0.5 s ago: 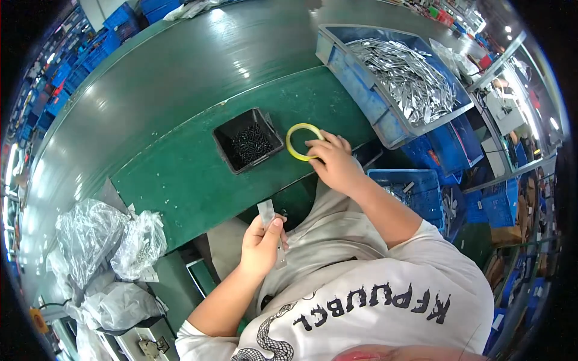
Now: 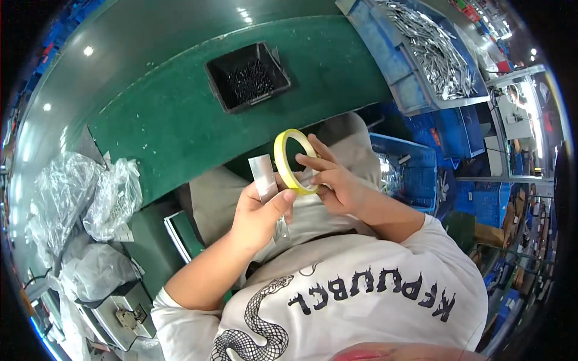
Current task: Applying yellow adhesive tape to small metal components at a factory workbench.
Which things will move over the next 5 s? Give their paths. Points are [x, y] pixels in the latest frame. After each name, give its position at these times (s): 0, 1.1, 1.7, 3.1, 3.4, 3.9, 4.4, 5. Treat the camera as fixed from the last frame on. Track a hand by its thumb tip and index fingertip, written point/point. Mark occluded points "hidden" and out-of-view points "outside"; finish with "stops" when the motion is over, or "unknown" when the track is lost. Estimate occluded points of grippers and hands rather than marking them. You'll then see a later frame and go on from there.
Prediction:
yellow tape roll: [297, 162] [294, 172] [296, 171] [294, 171] [296, 173] [297, 171] [298, 171] [299, 177]
flat silver metal strip: [266, 185] [256, 194] [265, 191] [255, 192] [255, 192] [258, 193] [260, 189] [263, 191]
left hand: [288, 189]/[298, 179] [283, 198]/[277, 191] [282, 194]/[279, 180] [279, 197]/[267, 198] [279, 195]/[269, 198] [280, 193]/[270, 192] [281, 191]/[269, 197] [281, 191]/[280, 189]
right hand: [313, 183]/[312, 179] [298, 210]/[303, 200] [301, 208]/[305, 199] [299, 208]/[304, 198] [299, 210]/[301, 199] [298, 207]/[300, 198] [299, 206]/[302, 198] [297, 214]/[304, 206]

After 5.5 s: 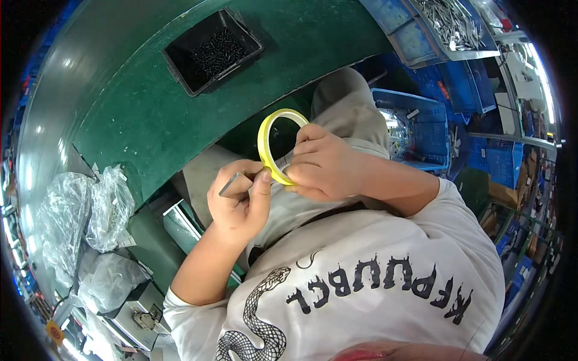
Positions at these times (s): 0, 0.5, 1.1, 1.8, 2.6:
flat silver metal strip: [235, 186] [254, 191] [250, 175] [255, 168] [264, 159]
small piece of yellow tape: hidden hidden hidden [279, 171] [275, 146]
left hand: [267, 173]/[254, 187] [264, 172]/[261, 157] [261, 175]/[254, 164] [271, 179]/[269, 175] [267, 161]/[275, 170]
right hand: [295, 189]/[297, 178] [295, 182]/[294, 172] [296, 178]/[290, 169] [293, 172]/[282, 166] [285, 157]/[287, 151]

